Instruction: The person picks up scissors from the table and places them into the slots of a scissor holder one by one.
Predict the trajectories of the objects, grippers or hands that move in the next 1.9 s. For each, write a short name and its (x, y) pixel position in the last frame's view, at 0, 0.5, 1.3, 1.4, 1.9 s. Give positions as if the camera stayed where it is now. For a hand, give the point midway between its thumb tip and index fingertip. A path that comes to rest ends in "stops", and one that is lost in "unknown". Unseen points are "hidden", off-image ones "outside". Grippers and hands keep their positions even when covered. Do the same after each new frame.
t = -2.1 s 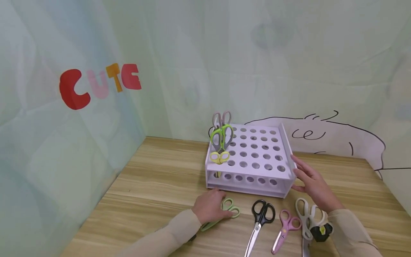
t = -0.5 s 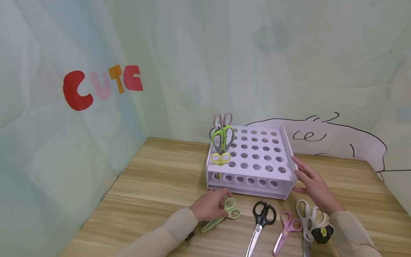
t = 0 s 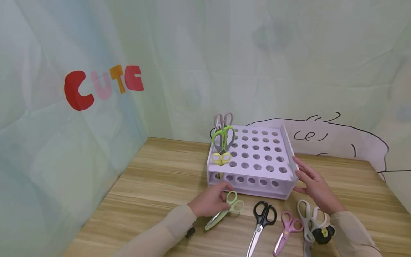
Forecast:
pale green scissors: (225, 211) (230, 205) (236, 183) (237, 180) (238, 167)
left hand: (224, 198) (227, 191) (230, 169) (230, 166) (230, 155)

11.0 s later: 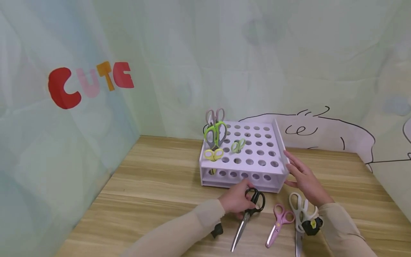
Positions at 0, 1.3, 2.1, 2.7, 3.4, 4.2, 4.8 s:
black-handled scissors: (247, 216) (243, 200) (238, 182) (235, 167) (233, 152) (231, 139) (234, 140)
left hand: (246, 197) (241, 180) (234, 160) (229, 145) (227, 130) (224, 121) (226, 122)

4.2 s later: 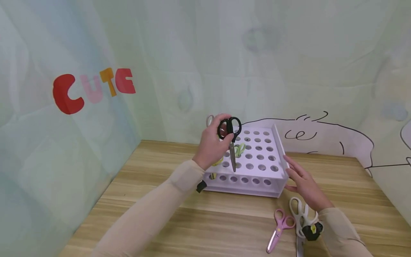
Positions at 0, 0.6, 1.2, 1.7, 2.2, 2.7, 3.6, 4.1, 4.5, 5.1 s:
black-handled scissors: (231, 143) (234, 144) (236, 147) (238, 150) (238, 153) (238, 155) stops
left hand: (224, 126) (226, 127) (230, 134) (233, 141) (232, 147) (233, 150) (228, 147) (227, 147) (222, 145) (205, 142)

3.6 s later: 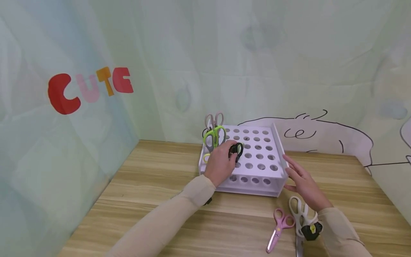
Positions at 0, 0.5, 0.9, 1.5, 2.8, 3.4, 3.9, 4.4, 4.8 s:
left hand: (228, 147) (227, 147) (221, 144) (204, 142) (202, 159) stops
right hand: (276, 159) (276, 159) (276, 159) (276, 160) (275, 159) (277, 160) (287, 172) (292, 190) (293, 201)

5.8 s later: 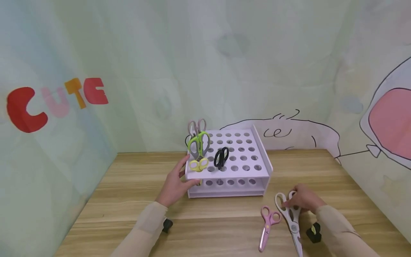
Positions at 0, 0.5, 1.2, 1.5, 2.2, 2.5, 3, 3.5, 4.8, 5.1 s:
large white scissors: (293, 222) (299, 222) (299, 208) (299, 195) (289, 168) (283, 158) (273, 146) (269, 140) (249, 150) (247, 150)
right hand: (278, 199) (283, 196) (288, 179) (291, 168) (287, 143) (283, 135) (277, 127) (273, 121) (243, 135) (240, 138)

